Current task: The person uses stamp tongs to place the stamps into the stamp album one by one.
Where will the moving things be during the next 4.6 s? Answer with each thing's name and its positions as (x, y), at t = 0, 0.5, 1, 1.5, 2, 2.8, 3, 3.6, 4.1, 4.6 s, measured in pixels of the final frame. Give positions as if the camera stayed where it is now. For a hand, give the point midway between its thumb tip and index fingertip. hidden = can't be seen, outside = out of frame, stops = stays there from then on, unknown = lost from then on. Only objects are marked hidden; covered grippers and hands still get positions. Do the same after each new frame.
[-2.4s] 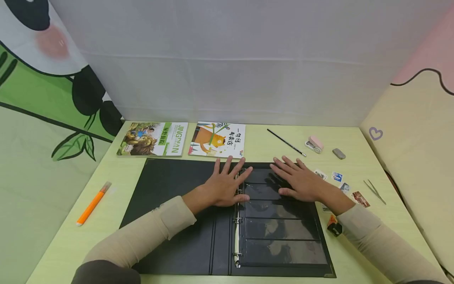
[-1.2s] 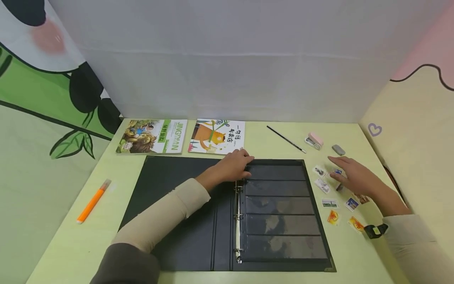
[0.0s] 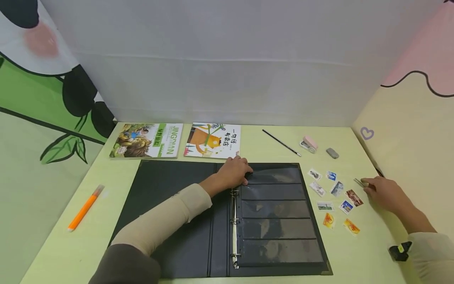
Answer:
metal stamp tongs: (361, 183) (346, 172) (330, 173) (325, 174) (325, 172) (321, 161) (306, 155) (269, 163) (263, 168) (267, 165)
small white stamp with dark figure: (314, 174) (314, 174) (314, 174) (314, 174) (313, 175) (309, 163) (296, 159) (262, 170) (258, 177) (258, 178)
right hand: (355, 185) (340, 175) (324, 173) (320, 173) (320, 172) (315, 161) (302, 155) (264, 160) (257, 166) (261, 164)

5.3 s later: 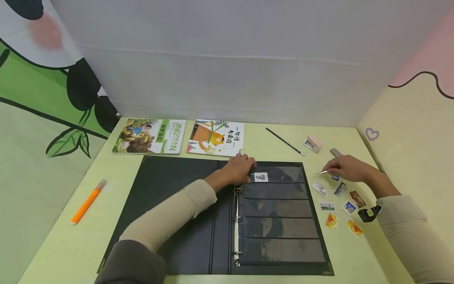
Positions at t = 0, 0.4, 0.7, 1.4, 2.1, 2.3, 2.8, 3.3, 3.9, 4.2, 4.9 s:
metal stamp tongs: (323, 172) (329, 185) (328, 169) (286, 158) (286, 169) (286, 169) (298, 161) (338, 173) (354, 188) (347, 188) (349, 185)
pale pinkish-white stamp: (321, 189) (320, 190) (318, 174) (279, 163) (282, 178) stops
left hand: (247, 173) (247, 173) (247, 173) (247, 173) (247, 173) (247, 173) (248, 172) (246, 188) (245, 192) stops
right hand: (317, 172) (322, 183) (322, 168) (282, 156) (280, 166) (280, 167) (295, 160) (333, 173) (349, 188) (343, 188) (346, 184)

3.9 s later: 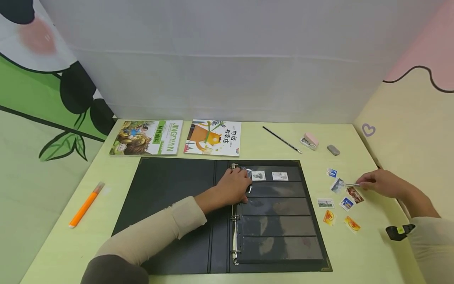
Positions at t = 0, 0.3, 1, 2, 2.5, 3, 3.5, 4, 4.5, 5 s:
metal stamp tongs: (353, 185) (347, 184) (349, 181) (292, 163) (277, 162) (270, 170) (264, 180) (274, 171) (324, 165) (339, 169)
wide blue-grey landscape stamp: (338, 185) (337, 186) (336, 184) (282, 170) (269, 171) (266, 181) (264, 191) stops
right hand: (348, 185) (342, 185) (346, 181) (289, 162) (273, 160) (264, 168) (258, 177) (270, 170) (320, 165) (336, 169)

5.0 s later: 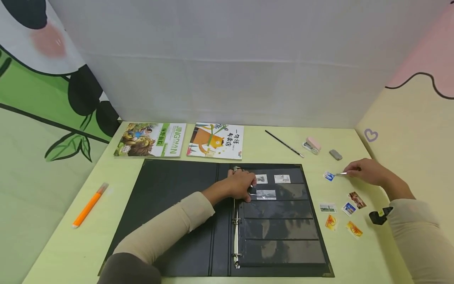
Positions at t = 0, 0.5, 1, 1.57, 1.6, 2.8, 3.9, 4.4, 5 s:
metal stamp tongs: (341, 174) (338, 173) (333, 174) (307, 166) (305, 167) (294, 186) (332, 201) (329, 188) (298, 181)
small bright blue stamp: (329, 176) (329, 176) (323, 177) (296, 171) (294, 172) (287, 194) stops
wide grey-green landscape stamp: (328, 207) (328, 207) (328, 207) (328, 207) (328, 207) (328, 207) (327, 207) (323, 195) (290, 191)
left hand: (246, 193) (246, 193) (246, 193) (246, 193) (246, 193) (246, 193) (248, 209) (249, 213) (247, 213)
right hand: (338, 173) (334, 173) (330, 174) (303, 166) (301, 167) (289, 182) (327, 197) (324, 186) (294, 178)

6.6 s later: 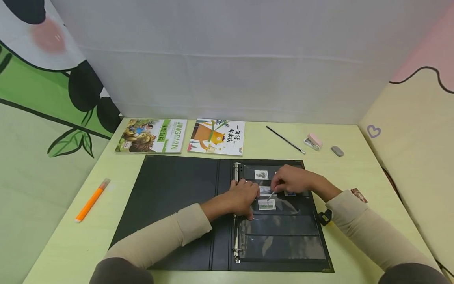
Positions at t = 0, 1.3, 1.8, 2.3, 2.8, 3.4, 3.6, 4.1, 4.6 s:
metal stamp tongs: (271, 195) (272, 198) (286, 188) (330, 180) (371, 191) (365, 184) (347, 180) (303, 176) (295, 191)
reddish-brown stamp: (360, 195) (360, 195) (360, 195) (360, 195) (360, 195) (352, 187) (335, 184) (294, 183) (290, 202)
right hand: (266, 191) (266, 194) (283, 184) (327, 179) (366, 191) (359, 184) (343, 179) (299, 175) (289, 189)

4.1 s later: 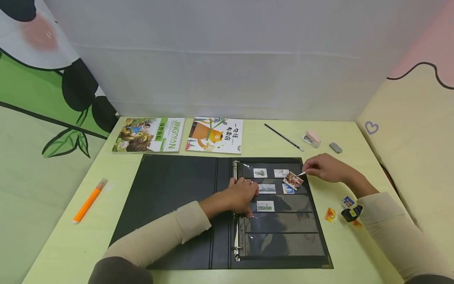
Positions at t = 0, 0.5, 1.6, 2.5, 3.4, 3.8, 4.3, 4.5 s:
metal stamp tongs: (302, 174) (294, 189) (330, 188) (368, 194) (330, 180) (297, 185) (276, 200) (271, 205)
reddish-brown stamp: (293, 181) (289, 200) (290, 205) stops
dark blue stamp with white border: (348, 202) (348, 202) (348, 202) (348, 202) (318, 186) (288, 194) (270, 212) (267, 218)
left hand: (248, 206) (249, 206) (251, 210) (248, 225) stops
right hand: (298, 173) (288, 186) (325, 186) (362, 194) (325, 180) (292, 183) (269, 196) (265, 201)

